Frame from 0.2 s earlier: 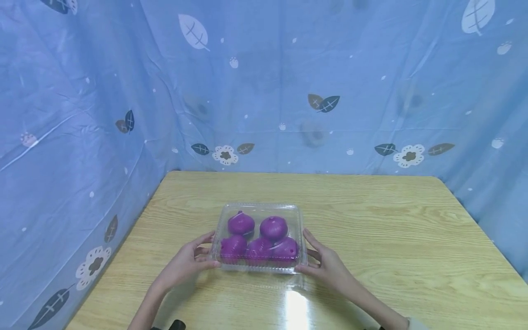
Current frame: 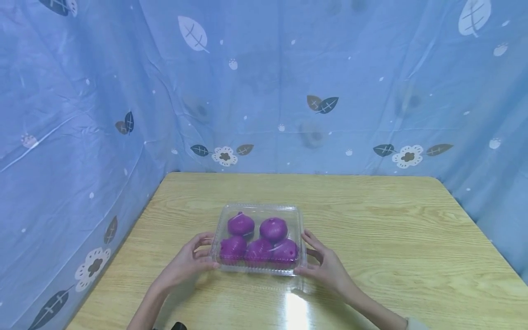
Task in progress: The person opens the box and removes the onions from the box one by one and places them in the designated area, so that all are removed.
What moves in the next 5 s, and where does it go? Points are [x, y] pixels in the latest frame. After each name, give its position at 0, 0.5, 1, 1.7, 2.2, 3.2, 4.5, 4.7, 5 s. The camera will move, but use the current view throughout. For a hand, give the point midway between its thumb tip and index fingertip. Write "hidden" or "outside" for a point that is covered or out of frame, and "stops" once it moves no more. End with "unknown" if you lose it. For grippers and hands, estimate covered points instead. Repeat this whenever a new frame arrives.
clear plastic clamshell box: [258, 240] [258, 237] [258, 235] [258, 233] [258, 232] [260, 230] [255, 226] [253, 232] [250, 248]
purple onion: [273, 230] [273, 227] [273, 226] [271, 224] [270, 221] [272, 220] [266, 220] [264, 225] [263, 243]
purple onion: [285, 253] [284, 249] [285, 248] [284, 244] [285, 241] [287, 239] [282, 237] [280, 245] [278, 268]
purple onion: [258, 253] [258, 250] [259, 249] [259, 247] [259, 245] [262, 244] [257, 244] [254, 251] [249, 272]
left hand: [217, 251] [217, 249] [218, 248] [218, 249] [219, 249] [217, 244] [216, 254] [212, 261] [205, 277]
right hand: [300, 254] [300, 252] [301, 250] [302, 249] [303, 241] [303, 240] [292, 156] [288, 158] [285, 176]

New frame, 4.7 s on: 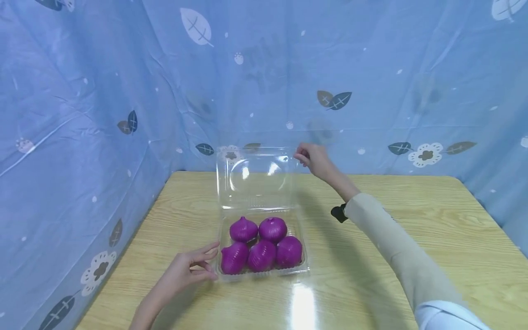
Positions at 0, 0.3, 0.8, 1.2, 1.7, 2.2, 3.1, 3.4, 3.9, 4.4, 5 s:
clear plastic clamshell box: [260, 236] [257, 252] stops
purple onion: [272, 230] [271, 248] [272, 249] [272, 249] [272, 249] [272, 249] [272, 249] [272, 249] [272, 250] [273, 249] [275, 239]
purple onion: [289, 252] [286, 276] stops
purple onion: [262, 257] [256, 278] stops
left hand: [218, 267] [210, 283] stops
right hand: [297, 158] [294, 176] [294, 184] [300, 186] [300, 241] [304, 265] [271, 243] [266, 247] [268, 257] [269, 258] [272, 242]

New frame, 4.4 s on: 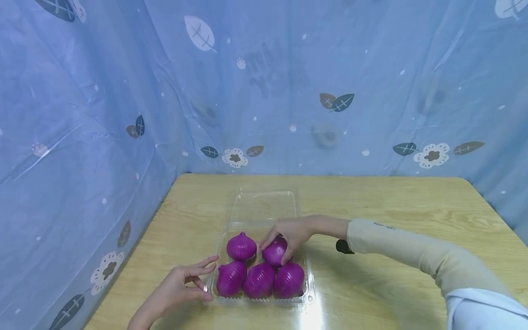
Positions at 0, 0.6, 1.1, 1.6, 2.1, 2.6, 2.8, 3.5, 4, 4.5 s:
purple onion: [276, 250] [277, 240] [278, 236] [292, 230] [312, 232] [329, 239] [331, 240] [336, 219] [331, 203] [322, 190]
right hand: [271, 260] [274, 243] [272, 242] [285, 232] [306, 233] [325, 243] [329, 243] [336, 222] [331, 204] [323, 190]

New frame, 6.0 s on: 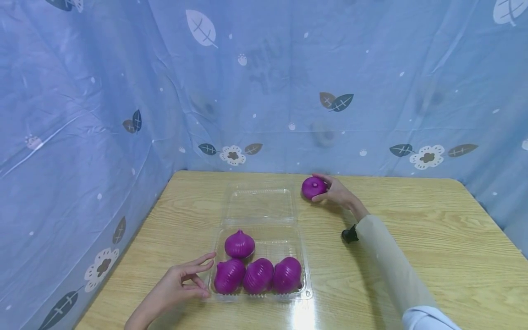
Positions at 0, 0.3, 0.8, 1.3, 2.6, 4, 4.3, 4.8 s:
purple onion: [287, 275] [287, 275] [287, 275] [287, 275] [287, 275] [287, 266] [292, 259] [315, 263]
right hand: [315, 188] [316, 188] [327, 186] [332, 193] [294, 259] [279, 273] [286, 267] [311, 271]

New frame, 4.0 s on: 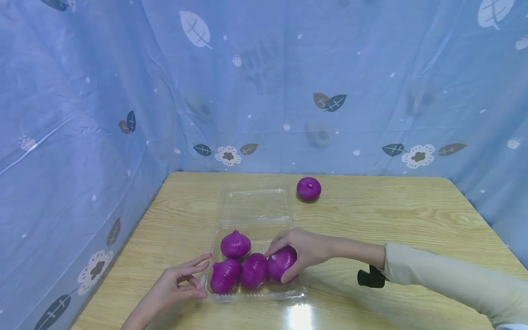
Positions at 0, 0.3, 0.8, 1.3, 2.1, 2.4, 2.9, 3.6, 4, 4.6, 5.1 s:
purple onion: [282, 264] [287, 257] [310, 260] [330, 244] [340, 246] [342, 249] [350, 240] [350, 213] [349, 199] [342, 188] [338, 187]
right hand: [275, 271] [281, 265] [305, 268] [324, 246] [335, 251] [341, 253] [347, 243] [348, 218] [347, 200] [340, 189] [339, 188]

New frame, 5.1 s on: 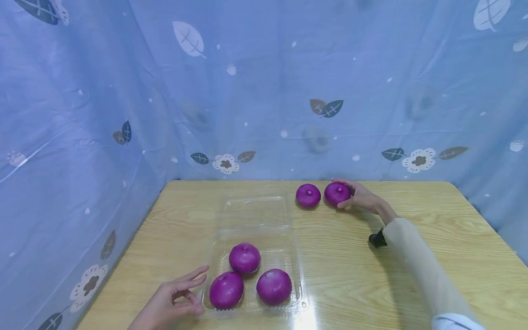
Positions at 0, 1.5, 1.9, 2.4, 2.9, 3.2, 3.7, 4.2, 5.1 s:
right hand: [338, 194] [364, 180] [369, 189] [354, 215] [332, 249] [314, 267] [287, 271] [275, 283] [268, 280]

